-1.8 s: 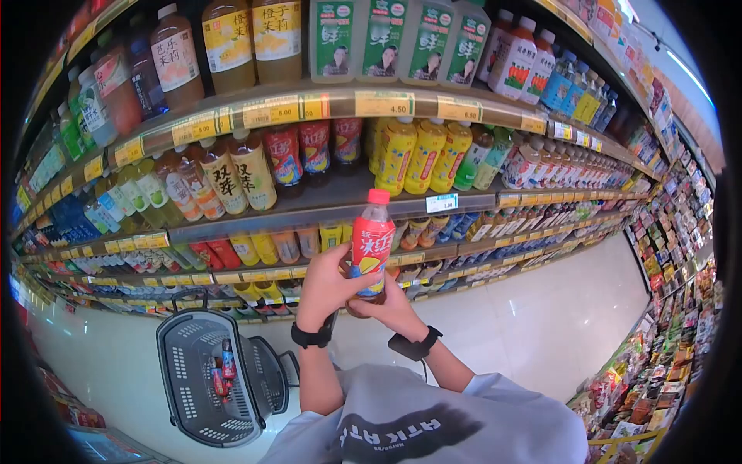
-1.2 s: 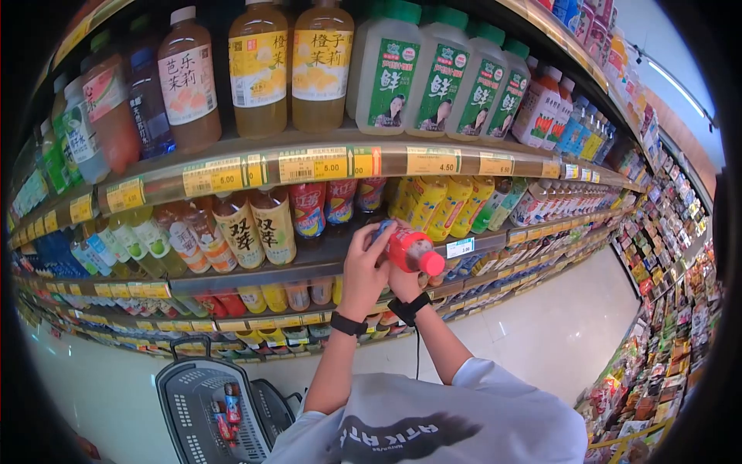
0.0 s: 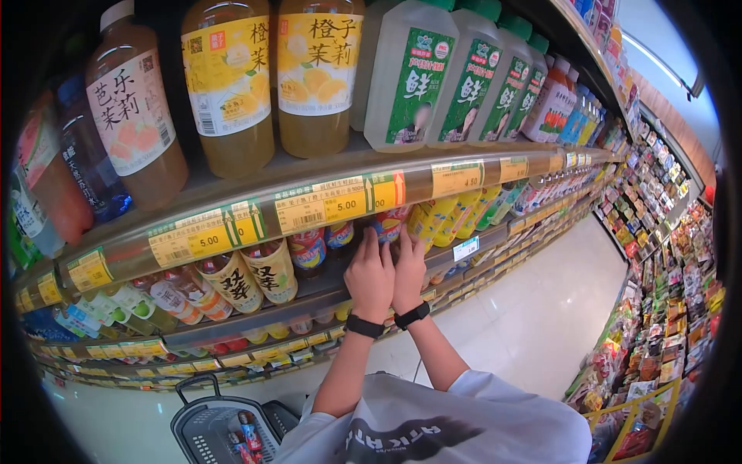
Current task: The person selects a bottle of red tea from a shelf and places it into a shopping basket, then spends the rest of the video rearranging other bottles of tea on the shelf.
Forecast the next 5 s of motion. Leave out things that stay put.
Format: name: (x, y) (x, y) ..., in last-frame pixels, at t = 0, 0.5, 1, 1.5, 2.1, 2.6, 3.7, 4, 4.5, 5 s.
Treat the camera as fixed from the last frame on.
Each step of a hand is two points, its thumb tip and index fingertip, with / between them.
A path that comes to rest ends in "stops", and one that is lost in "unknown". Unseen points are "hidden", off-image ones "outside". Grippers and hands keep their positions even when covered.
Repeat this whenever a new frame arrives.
red iced tea bottle: (390, 224) (378, 218) (378, 201) stops
red iced tea bottle: (240, 450) (240, 450) (240, 450) (240, 450) (240, 450) (248, 450) outside (399, 445) (452, 383) (412, 273)
left hand: (385, 245)/(372, 226) (375, 239)/(367, 224) (353, 444)/(345, 437) outside outside outside/(262, 463) outside outside/(384, 460) (484, 416)/(489, 407) (456, 317)/(461, 288)
right hand: (385, 248)/(405, 224) (369, 234)/(390, 206) (370, 390)/(358, 377) (411, 437)/(404, 427) outside outside outside/(342, 449) (427, 437)/(422, 416) (435, 382)/(443, 352) (381, 276)/(389, 246)

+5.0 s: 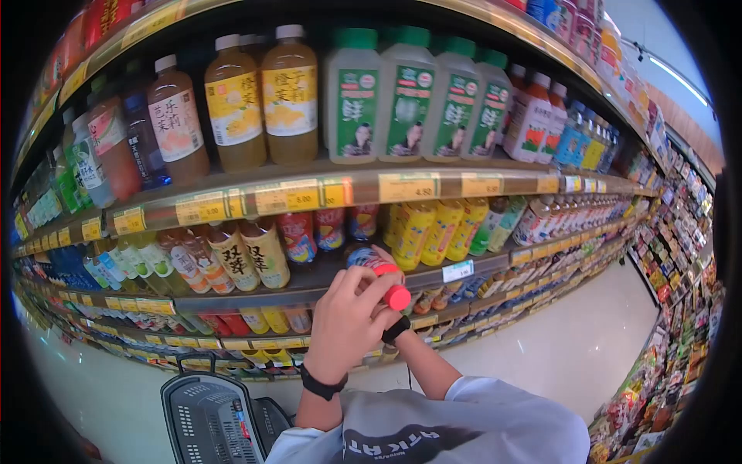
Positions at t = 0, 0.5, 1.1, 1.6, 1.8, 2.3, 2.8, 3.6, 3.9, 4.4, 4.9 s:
red iced tea bottle: (377, 274) (364, 233) (367, 229) (367, 230) (366, 227) stops
left hand: (392, 309)/(394, 280) (356, 228)/(343, 215) (369, 246)/(357, 238) (372, 255)/(356, 234) (370, 250)/(354, 232) (369, 268)/(356, 256) outside/(338, 463) outside (231, 462)/(230, 456) (261, 451)/(259, 443) (250, 444)/(249, 439)
right hand: (358, 278)/(370, 253) (351, 259)/(387, 232) (359, 265)/(387, 236) (359, 268)/(389, 237) (362, 260)/(389, 233) (371, 328)/(378, 296) (440, 450)/(440, 439) outside outside (240, 456)/(249, 452) (253, 446)/(259, 449)

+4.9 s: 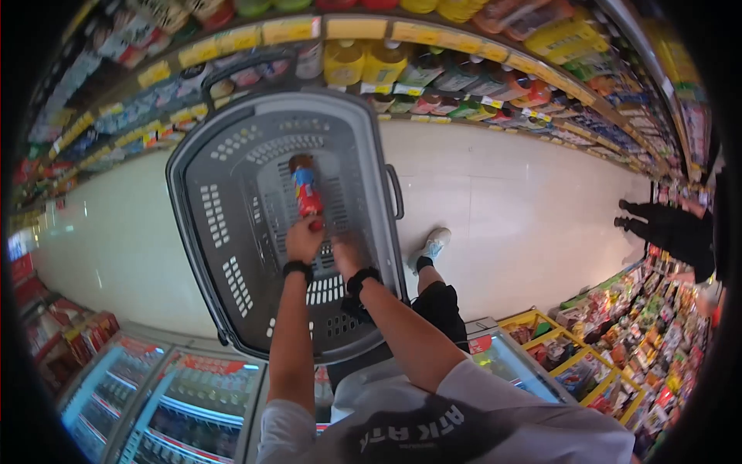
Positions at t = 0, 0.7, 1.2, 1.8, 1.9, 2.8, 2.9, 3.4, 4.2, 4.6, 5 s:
red iced tea bottle: (306, 191) (367, 369) (637, 299) (665, 133) (666, 122) hidden hidden hidden hidden hidden hidden
left hand: (323, 229)/(318, 220) (392, 390)/(376, 388) unknown
right hand: (328, 233)/(331, 234) (390, 365)/(356, 338) (625, 322)/(644, 254) (677, 202)/(660, 171) (679, 174)/(659, 155) unknown

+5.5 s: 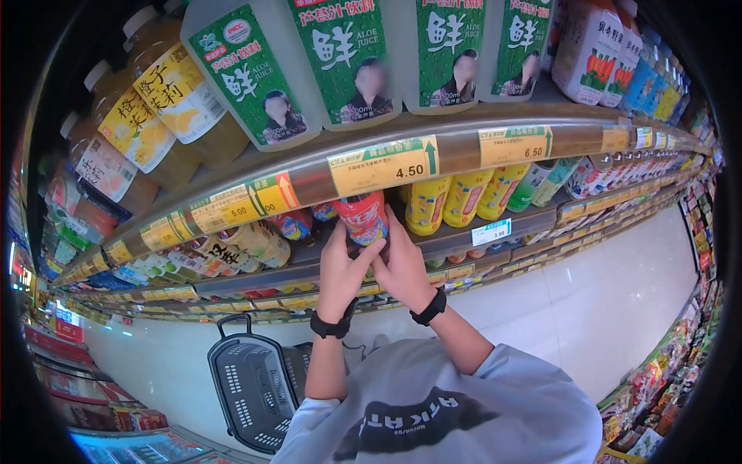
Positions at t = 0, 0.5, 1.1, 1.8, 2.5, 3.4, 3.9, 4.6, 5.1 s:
red iced tea bottle: (363, 216) (364, 213) (370, 206) (366, 200) (373, 199) (374, 204) stops
left hand: (382, 244)/(359, 216) (380, 230)/(352, 202) (387, 223)/(362, 197) (389, 227)/(357, 205) (385, 249)/(355, 218) (303, 384)/(301, 372) (340, 241)/(333, 204) (352, 226)/(346, 204) (311, 229)/(290, 224)
right hand: (372, 252)/(390, 205) (370, 237)/(392, 194) (371, 230)/(395, 191) (394, 323)/(388, 299) (403, 337)/(398, 320) (348, 310)/(349, 290) (364, 239)/(396, 206) (368, 232)/(392, 201) (372, 240)/(390, 207)

